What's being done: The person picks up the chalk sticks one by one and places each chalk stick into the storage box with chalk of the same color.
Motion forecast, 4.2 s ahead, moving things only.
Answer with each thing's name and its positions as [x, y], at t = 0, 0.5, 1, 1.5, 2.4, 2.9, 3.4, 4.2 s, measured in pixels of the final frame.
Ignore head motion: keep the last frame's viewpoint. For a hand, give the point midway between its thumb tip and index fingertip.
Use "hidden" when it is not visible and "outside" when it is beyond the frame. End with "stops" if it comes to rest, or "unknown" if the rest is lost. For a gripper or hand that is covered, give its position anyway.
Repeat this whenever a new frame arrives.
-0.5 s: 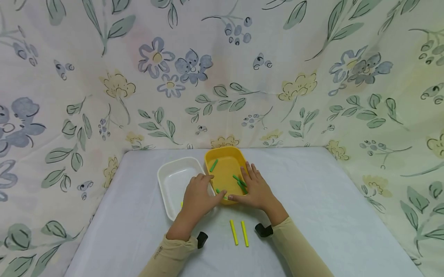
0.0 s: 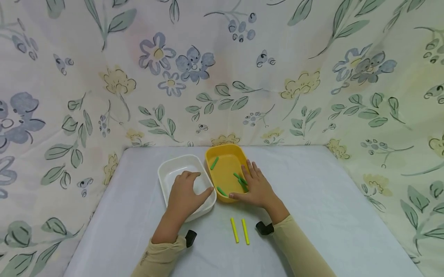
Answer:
left hand: [205, 182] [191, 179] [180, 181] [176, 194] stops

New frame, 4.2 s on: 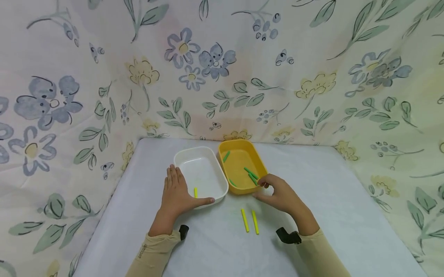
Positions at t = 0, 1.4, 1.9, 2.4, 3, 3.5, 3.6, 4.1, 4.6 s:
yellow chalk stick: [255, 222] [255, 222] [255, 222] [256, 221] [249, 214] [246, 206] [245, 204] [243, 192] [238, 189]
right hand: [255, 192] [257, 223] [255, 224] [254, 225] [248, 216] [245, 208] [244, 207] [243, 195] [238, 192]

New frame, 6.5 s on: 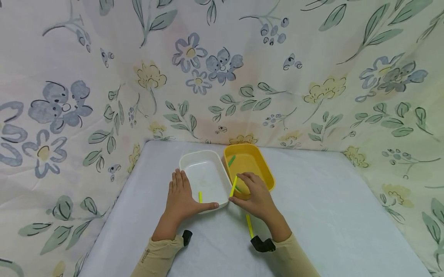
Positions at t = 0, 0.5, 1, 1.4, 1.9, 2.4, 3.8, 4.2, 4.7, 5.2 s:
yellow chalk stick: [234, 186] [233, 186] [232, 187] [233, 188] [208, 193] stops
right hand: [232, 188] [231, 188] [231, 190] [229, 190] [229, 192] [230, 193] [239, 211] [240, 214] [241, 220] [242, 225]

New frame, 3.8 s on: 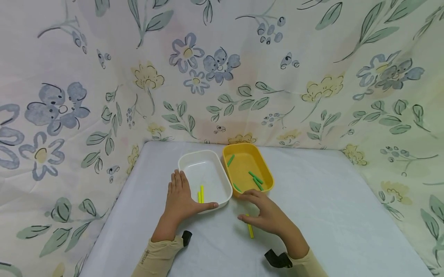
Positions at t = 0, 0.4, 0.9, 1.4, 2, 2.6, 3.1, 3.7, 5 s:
right hand: [238, 210] [239, 214] [240, 219] [241, 225] [242, 225] [243, 226] [244, 228] [246, 229] [243, 224]

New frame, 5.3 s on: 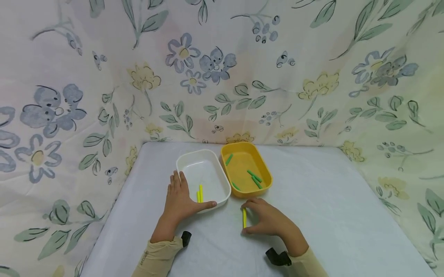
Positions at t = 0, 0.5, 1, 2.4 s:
yellow chalk stick: [244, 219] [240, 215] [234, 193] [225, 185]
right hand: [241, 222] [237, 218] [231, 195] [222, 186]

